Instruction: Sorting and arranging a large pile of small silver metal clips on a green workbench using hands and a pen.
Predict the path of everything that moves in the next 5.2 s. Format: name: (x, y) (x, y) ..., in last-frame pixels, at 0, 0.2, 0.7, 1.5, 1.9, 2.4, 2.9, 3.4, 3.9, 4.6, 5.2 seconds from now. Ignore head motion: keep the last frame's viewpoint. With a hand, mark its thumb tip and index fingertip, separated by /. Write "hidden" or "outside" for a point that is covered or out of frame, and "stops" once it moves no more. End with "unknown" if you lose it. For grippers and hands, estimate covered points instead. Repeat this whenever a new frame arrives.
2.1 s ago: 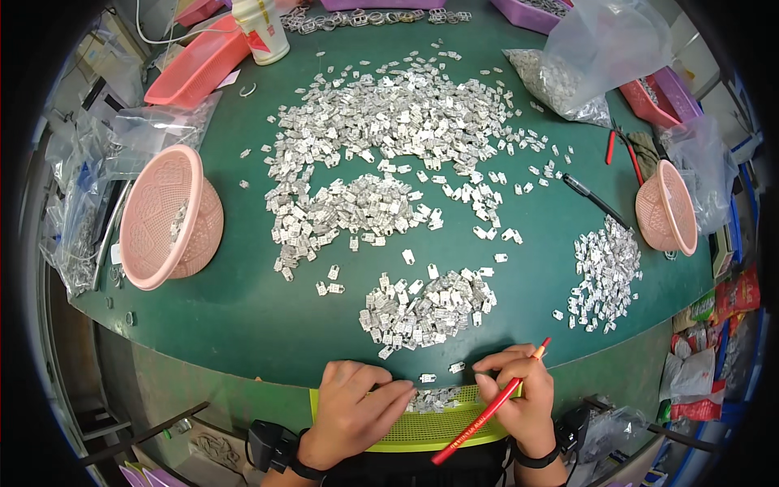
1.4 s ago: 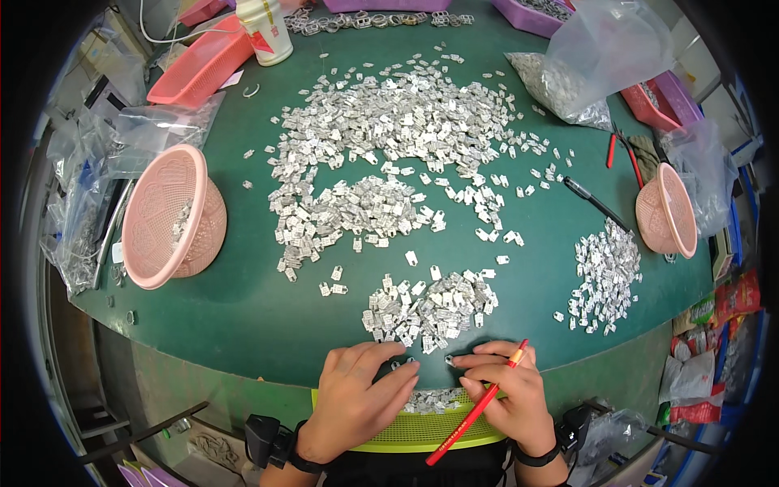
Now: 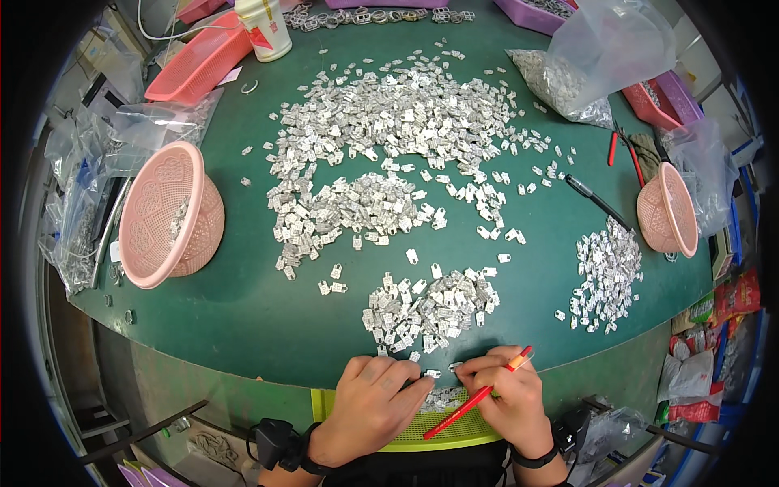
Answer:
red marking pencil: (480, 394) (490, 400) (448, 406) (466, 390) (477, 396) (455, 389) (479, 389) (470, 382) (480, 391) (478, 385) (469, 403)
small silver metal clip: hidden (400, 368) (400, 368) (414, 375) (417, 379) hidden hidden hidden hidden hidden hidden
small silver metal clip: (414, 357) (414, 357) (412, 358) (435, 370) (432, 377) stops
small silver metal clip: hidden hidden hidden hidden hidden hidden (453, 360) (447, 361) (460, 361) (458, 361) (446, 382)
left hand: (420, 391)/(429, 382) (412, 393)/(417, 385) (388, 384)/(383, 373) (406, 391)/(411, 385) (409, 393)/(410, 379) (140, 256)/(133, 251) (421, 371)/(420, 363) (422, 368)/(425, 362) (409, 386)/(423, 372) (421, 376)/(430, 368) (423, 388)/(422, 379)
right hand: (464, 381)/(475, 384) (473, 380)/(492, 385) (436, 391)/(434, 383) (458, 385)/(450, 380) (463, 378)/(474, 384) (447, 377)/(450, 372) (470, 372)/(475, 370) (455, 369)/(471, 372) (467, 374)/(483, 382) (468, 371)/(480, 377) (461, 391)/(466, 391)

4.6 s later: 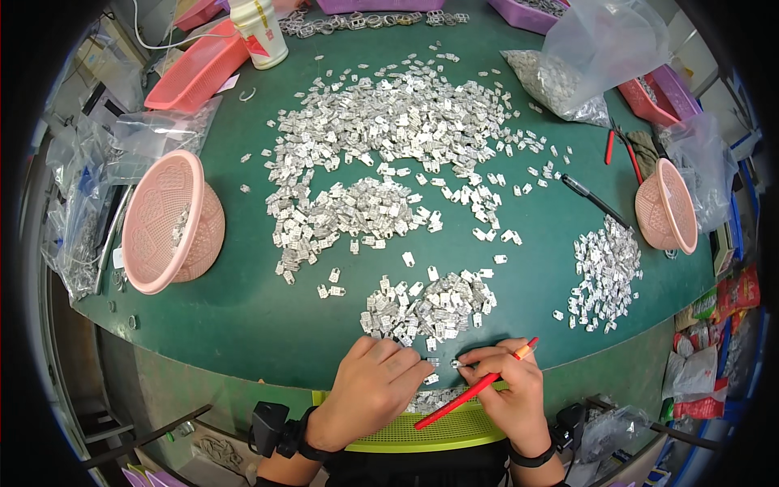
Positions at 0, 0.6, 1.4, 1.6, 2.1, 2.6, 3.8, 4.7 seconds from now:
red marking pencil: (477, 386) (468, 403) (470, 400) (467, 403) (473, 405) (453, 399) (490, 400) (460, 395)
small silver metal clip: (432, 362) (432, 362) (426, 382) (425, 381) (426, 383) hidden hidden hidden
small silver metal clip: (456, 363) (445, 383) hidden hidden hidden hidden hidden hidden
small silver metal clip: hidden hidden hidden hidden hidden (391, 358) (415, 373) hidden
small silver metal clip: hidden hidden hidden hidden hidden (430, 357) (444, 371) (444, 371)
left hand: (420, 377)/(429, 369) (422, 390)/(421, 381) (421, 394)/(425, 375) (420, 394)/(423, 382) (420, 392)/(418, 381) (383, 376)/(380, 363) (394, 386)/(394, 377) (171, 251)/(165, 247)
right hand: (467, 372)/(478, 378) (460, 392)/(464, 392) (464, 389)/(465, 385) (460, 397)/(459, 392) (461, 399)/(468, 394) (438, 386)/(451, 383) (472, 375)/(496, 385) (438, 383)/(450, 372)

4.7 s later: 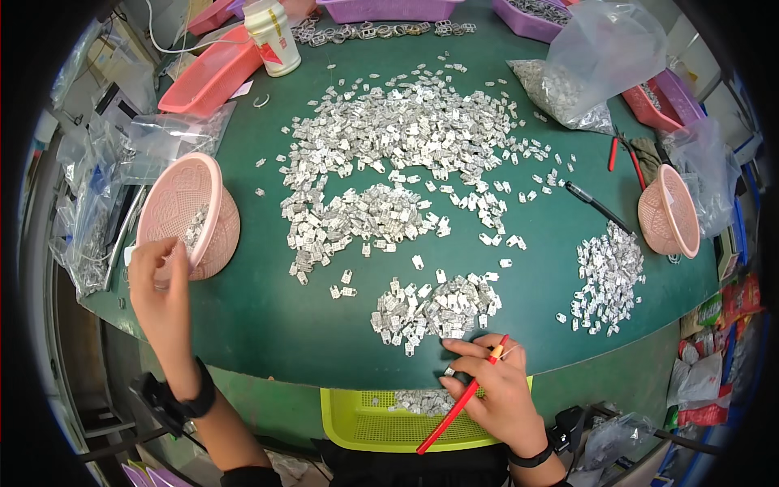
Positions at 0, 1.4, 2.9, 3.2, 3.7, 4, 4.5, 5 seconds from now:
red marking pencil: (465, 396) (476, 399) (485, 399) (550, 388) (519, 400) (521, 399) (500, 402) (542, 393)
small silver metal clip: hidden (432, 360) (435, 368) (448, 368) (446, 368) (447, 371) (506, 348) (560, 321)
left hand: (184, 251)/(177, 247) (399, 372)/(399, 359) (418, 387)/(423, 371) (440, 383)/(444, 370) (434, 383)/(440, 371) (432, 384)/(442, 373) (437, 373)/(440, 363) (418, 374)/(411, 365)
right hand: (444, 384)/(455, 373) (459, 378)/(465, 371) (470, 382)/(482, 383) (501, 372)/(487, 362) (460, 380)/(479, 379) (460, 382)/(480, 382) (465, 373)/(463, 356) (518, 356)/(512, 342)

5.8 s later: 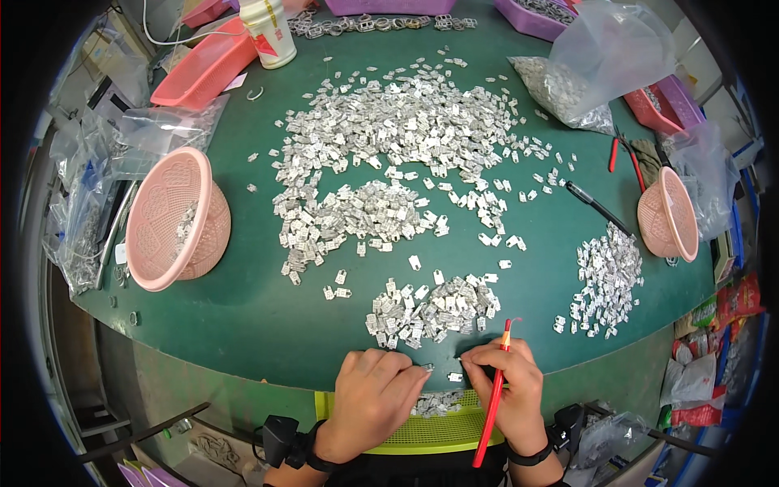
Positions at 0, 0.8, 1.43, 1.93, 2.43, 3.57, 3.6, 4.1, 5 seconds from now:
red marking pencil: (494, 394) (498, 404) (496, 403) (487, 397) (487, 391) (494, 409) (488, 414) (497, 387) (497, 396)
small silver metal clip: hidden hidden (450, 364) (448, 366) (449, 363) (452, 380) (453, 388) hidden hidden
small silver metal clip: hidden hidden (459, 356) (465, 362) (465, 362) (467, 370) (460, 379) hidden hidden
small silver metal clip: hidden hidden hidden hidden hidden (432, 349) (432, 349) (440, 361) (442, 370)
left hand: (421, 378)/(422, 371) (430, 385)/(431, 364) (437, 373)/(438, 356) (445, 379)/(445, 364) (442, 376)/(442, 361) (434, 396)/(443, 383) (435, 400)/(444, 387) (433, 382)/(436, 364) (423, 386)/(431, 373)
right hand: (466, 366)/(473, 358) (477, 379)/(482, 372) (476, 381)/(481, 374) (469, 374)/(480, 373) (471, 374)/(482, 370) (482, 383)/(493, 384) (479, 385)/(488, 385) (483, 363)/(489, 358) (491, 383)/(490, 385)

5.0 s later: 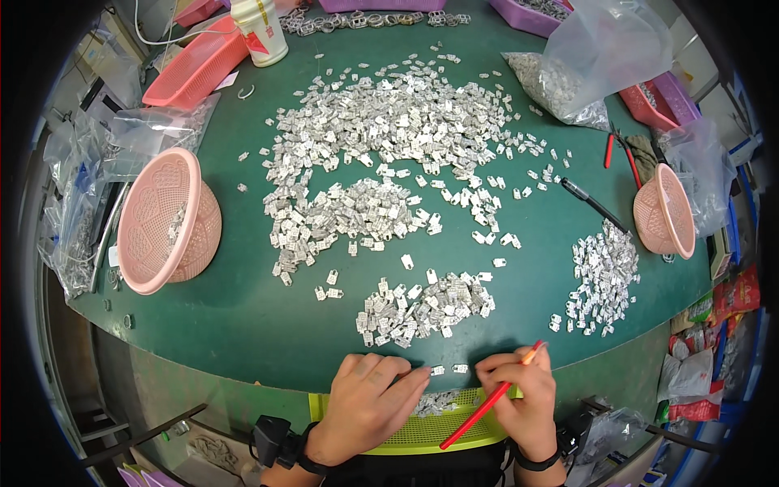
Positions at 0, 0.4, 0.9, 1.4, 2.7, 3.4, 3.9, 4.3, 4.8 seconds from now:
red marking pencil: (493, 396) (474, 404) (486, 392) (475, 386) (473, 395) (464, 387) (495, 395) (542, 406) (530, 394)
small silver metal clip: (437, 370) (434, 387) (434, 387) (434, 387) hidden hidden hidden hidden hidden
left hand: (417, 386)/(426, 373) (419, 387)/(421, 368) (415, 373)/(419, 354) (427, 372)/(425, 365) (422, 386)/(425, 373) (422, 378)/(420, 364) (424, 378)/(421, 365) (423, 375)/(424, 366) (422, 377)/(425, 371)
right hand: (486, 382)/(485, 384) (452, 385)/(460, 378) (473, 371)/(489, 369) (461, 367)/(480, 369) (457, 371)/(464, 366) (449, 370)/(463, 375) (478, 368)/(502, 376) (499, 367)/(505, 373) (476, 363)/(487, 354)

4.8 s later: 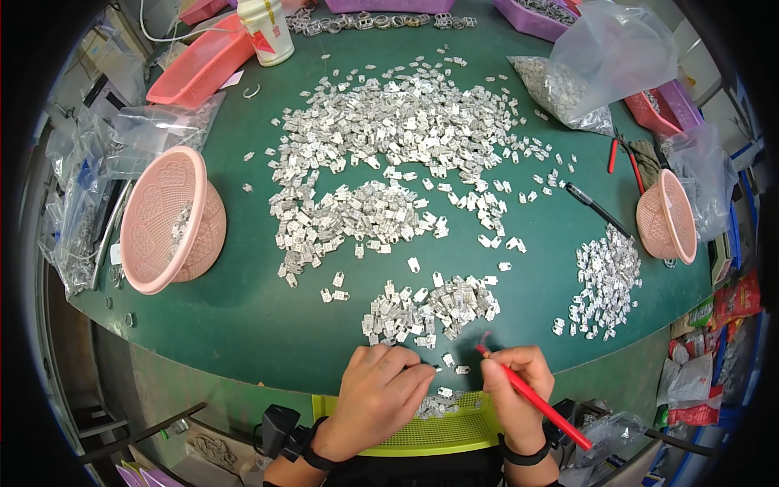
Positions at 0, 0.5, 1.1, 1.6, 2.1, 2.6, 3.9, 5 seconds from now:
red marking pencil: (533, 397) (501, 408) (512, 416) (493, 412) (544, 409) (526, 398) (476, 407) (495, 411)
small silver metal clip: (463, 369) (459, 370) (462, 375) (446, 384) hidden hidden hidden hidden
small silver metal clip: (448, 360) (448, 360) (448, 360) (447, 359) (447, 364) (448, 366) (535, 335) (535, 335)
small silver metal clip: hidden hidden hidden hidden (437, 344) (437, 344) (430, 361) (433, 364)
left hand: (426, 380)/(429, 373) (423, 387)/(428, 380) (425, 383)/(429, 369) (422, 367)/(424, 351) (442, 380)/(438, 365) (442, 382)/(442, 366) (422, 373)/(422, 361) (425, 377)/(426, 366)
right hand: (480, 366)/(491, 357) (465, 379)/(474, 374) (477, 382)/(488, 384) (462, 389)/(465, 383) (489, 370)/(483, 354) (462, 372)/(479, 373) (448, 375)/(441, 356) (471, 379)/(489, 375)

